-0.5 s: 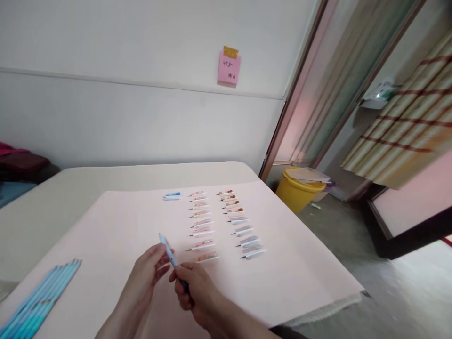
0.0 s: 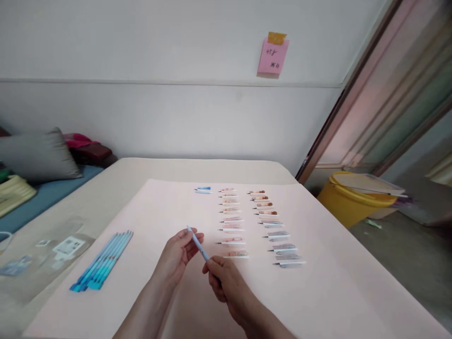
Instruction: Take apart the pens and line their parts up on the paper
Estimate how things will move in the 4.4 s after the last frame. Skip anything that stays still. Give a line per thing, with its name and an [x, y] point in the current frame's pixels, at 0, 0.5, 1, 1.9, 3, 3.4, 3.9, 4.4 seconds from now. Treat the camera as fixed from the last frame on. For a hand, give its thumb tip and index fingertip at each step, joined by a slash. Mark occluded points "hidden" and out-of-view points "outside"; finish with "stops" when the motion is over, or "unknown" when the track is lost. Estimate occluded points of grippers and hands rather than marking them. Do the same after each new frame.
light blue pen with dark blue end: [202, 250] [213, 267] [210, 254] [219, 251] [215, 251] [215, 251] [220, 261] [220, 253]
left hand: [193, 231]/[195, 230] [202, 236]/[205, 237] [208, 239]/[208, 246] [214, 238]/[218, 236] [212, 237]/[211, 243] [213, 237]/[210, 244] [201, 232]/[200, 239] [204, 234]/[203, 239]
right hand: [210, 264]/[207, 270] [214, 253]/[206, 269] [212, 259]/[212, 271] [221, 254]/[219, 270] [219, 259]/[219, 270] [219, 256]/[218, 269] [220, 255]/[217, 265] [224, 254]/[228, 264]

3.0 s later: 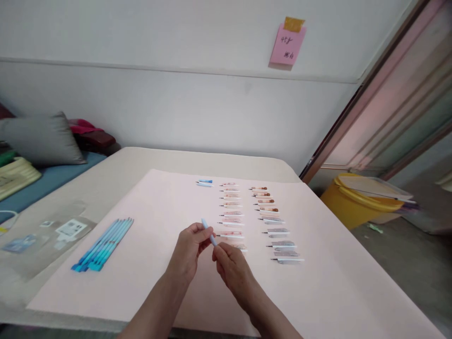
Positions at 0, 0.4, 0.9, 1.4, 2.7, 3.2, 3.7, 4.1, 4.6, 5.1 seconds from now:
light blue pen with dark blue end: [214, 242] [214, 242] [218, 252] [219, 244] [220, 245] [222, 249] [225, 250] [228, 255] [228, 253] [213, 238]
left hand: [212, 228]/[210, 234] [212, 228]/[209, 235] [201, 223]/[199, 230] [203, 225]/[202, 230] [213, 230]/[214, 232] [212, 234]/[211, 234] [213, 237]/[211, 236] [231, 250]/[231, 246] [232, 252]/[232, 247] [217, 237]/[218, 235]
right hand: [217, 250]/[216, 261] [217, 247]/[216, 259] [219, 246]/[215, 256] [223, 246]/[225, 256] [224, 245]/[227, 256] [227, 238]/[224, 249] [230, 245]/[224, 233] [227, 242]/[223, 231] [226, 243]/[222, 232] [222, 243]/[218, 237]

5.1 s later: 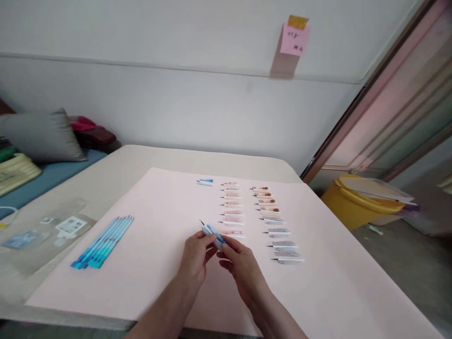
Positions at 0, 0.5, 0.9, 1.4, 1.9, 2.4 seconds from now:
light blue pen with dark blue end: [214, 236] [219, 238] [218, 242] [221, 237] [207, 190] [208, 185]
left hand: [218, 236]/[218, 234] [217, 232]/[215, 234] [213, 231]/[211, 235] [212, 230]/[210, 230] [203, 188]/[201, 189] [205, 183]/[202, 183]
right hand: [223, 242]/[219, 235] [224, 243]/[220, 236] [227, 246]/[221, 238] [228, 239]/[225, 230] [223, 248]/[222, 237] [217, 254]/[215, 244]

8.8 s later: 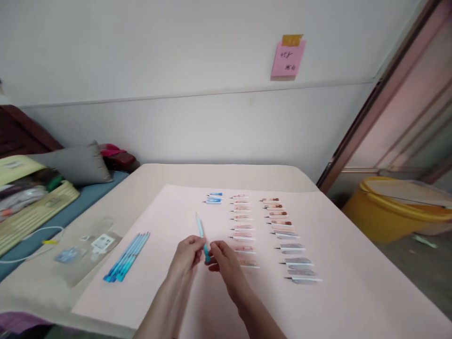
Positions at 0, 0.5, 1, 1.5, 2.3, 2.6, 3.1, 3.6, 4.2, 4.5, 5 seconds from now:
light blue pen with teal end: [203, 239] [204, 255] [210, 258] [209, 256] [215, 266] [211, 263] [212, 267] [212, 264] [211, 264] [212, 267] [213, 270]
left hand: [204, 239]/[201, 246] [195, 234]/[199, 234] [205, 242]/[209, 240] [207, 242]/[208, 244] [201, 238]/[208, 236] [205, 240]/[207, 243] [202, 239]/[204, 245] [207, 242]/[210, 247] [203, 241]/[205, 245] [198, 240]/[198, 242] [200, 240]/[198, 243]
right hand: [210, 244]/[208, 249] [208, 257]/[205, 262] [209, 255]/[208, 268] [208, 257]/[209, 272] [213, 256]/[211, 268] [211, 257]/[208, 272] [211, 262]/[206, 270] [210, 259]/[207, 269] [211, 262]/[208, 270] [212, 268]/[210, 262] [212, 271]/[209, 267]

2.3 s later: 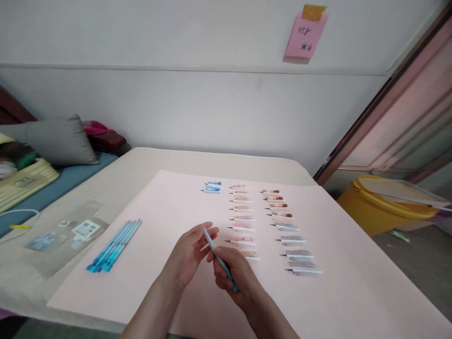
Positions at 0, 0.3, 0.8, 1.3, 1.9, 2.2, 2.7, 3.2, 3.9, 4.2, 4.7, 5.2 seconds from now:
left hand: [204, 227]/[211, 225] [208, 230]/[210, 233] [204, 228]/[206, 235] [210, 232]/[213, 237] [206, 231]/[207, 234] [199, 228]/[198, 231] [200, 229]/[199, 232] [194, 227]/[192, 228] [181, 223]/[180, 223] [182, 222]/[180, 223] [187, 222]/[185, 224] [193, 227]/[191, 228]
right hand: [217, 246]/[214, 260] [215, 248]/[211, 264] [213, 253]/[208, 262] [213, 250]/[209, 261] [214, 253]/[210, 262] [216, 259]/[213, 253] stops

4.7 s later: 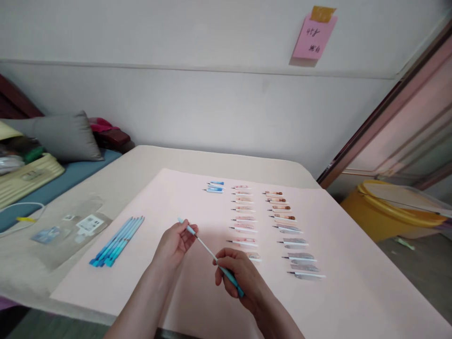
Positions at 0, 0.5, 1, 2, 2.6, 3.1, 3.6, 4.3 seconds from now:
light blue pen with teal end: [218, 263] [219, 263] [223, 264] [224, 258] [221, 256] [236, 256] [230, 258] [214, 243]
left hand: [189, 221]/[188, 223] [196, 225]/[193, 227] [189, 224]/[185, 225] [216, 243]/[214, 241] [211, 238]/[208, 239] [216, 242]/[213, 242] [234, 255]/[234, 251] [215, 237]/[212, 238]
right hand: [219, 263]/[216, 263] [220, 261]/[219, 263] [222, 261]/[222, 264] [223, 255]/[223, 258] [223, 246]/[217, 254] [232, 239]/[227, 242] [227, 242]/[224, 245] [236, 233]/[223, 238]

